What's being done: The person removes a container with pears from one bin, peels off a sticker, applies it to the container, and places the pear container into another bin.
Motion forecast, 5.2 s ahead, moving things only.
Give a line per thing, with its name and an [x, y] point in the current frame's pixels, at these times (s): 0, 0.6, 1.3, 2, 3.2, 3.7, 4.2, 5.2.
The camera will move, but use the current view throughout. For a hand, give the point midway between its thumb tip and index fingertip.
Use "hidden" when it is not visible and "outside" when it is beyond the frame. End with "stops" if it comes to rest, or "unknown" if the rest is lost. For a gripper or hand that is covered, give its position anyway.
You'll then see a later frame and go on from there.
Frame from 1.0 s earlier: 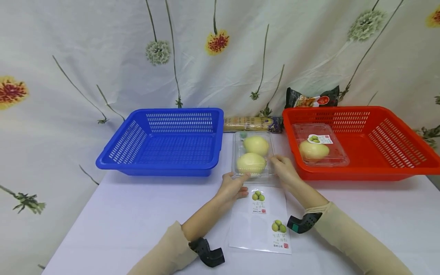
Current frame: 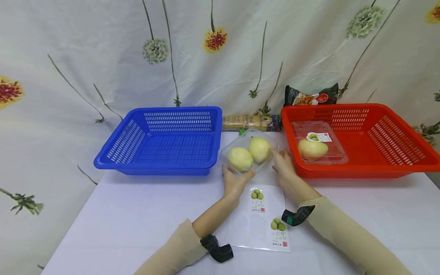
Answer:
white sticker backing sheet: [259, 217] [259, 217] [259, 217] [260, 219] [257, 191] [259, 195] [260, 197] [251, 207]
pear label sticker: [258, 200] [258, 200] [258, 200] [258, 203] [259, 176] [260, 182] stops
left hand: [229, 166] [221, 158] [238, 184] [239, 194] [241, 165] [244, 168] [243, 169] [232, 177]
right hand: [268, 149] [263, 155] [260, 180] [258, 194] [253, 166] [250, 170] [252, 176] [256, 175]

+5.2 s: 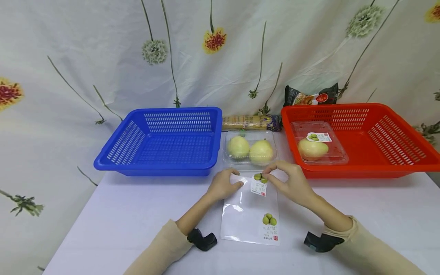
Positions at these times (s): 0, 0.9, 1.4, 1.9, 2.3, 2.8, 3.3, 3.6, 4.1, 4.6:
pear label sticker: [259, 184] [253, 153] [251, 141] stops
left hand: [232, 178] [238, 152] [238, 142] stops
right hand: [256, 175] [254, 154] [246, 142] [245, 145] stops

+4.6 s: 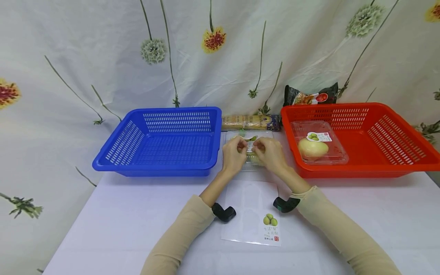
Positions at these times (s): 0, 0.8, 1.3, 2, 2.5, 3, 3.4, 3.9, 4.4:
left hand: [237, 146] [238, 144] [237, 141] [238, 140] [234, 142] [232, 139] [233, 144] [228, 144] [230, 153]
right hand: [244, 147] [241, 146] [241, 141] [245, 143] [247, 159] [249, 171] [249, 169] [256, 164] [261, 160]

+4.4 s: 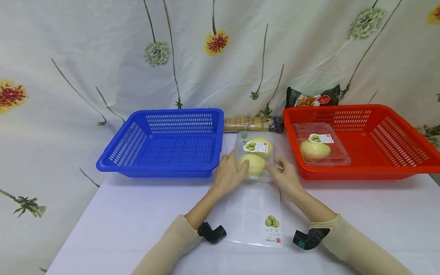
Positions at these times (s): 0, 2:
clear plastic container with two pears: [255, 157] [344, 113]
pear label sticker: [256, 147] [348, 99]
left hand: [232, 154] [324, 118]
right hand: [263, 161] [361, 112]

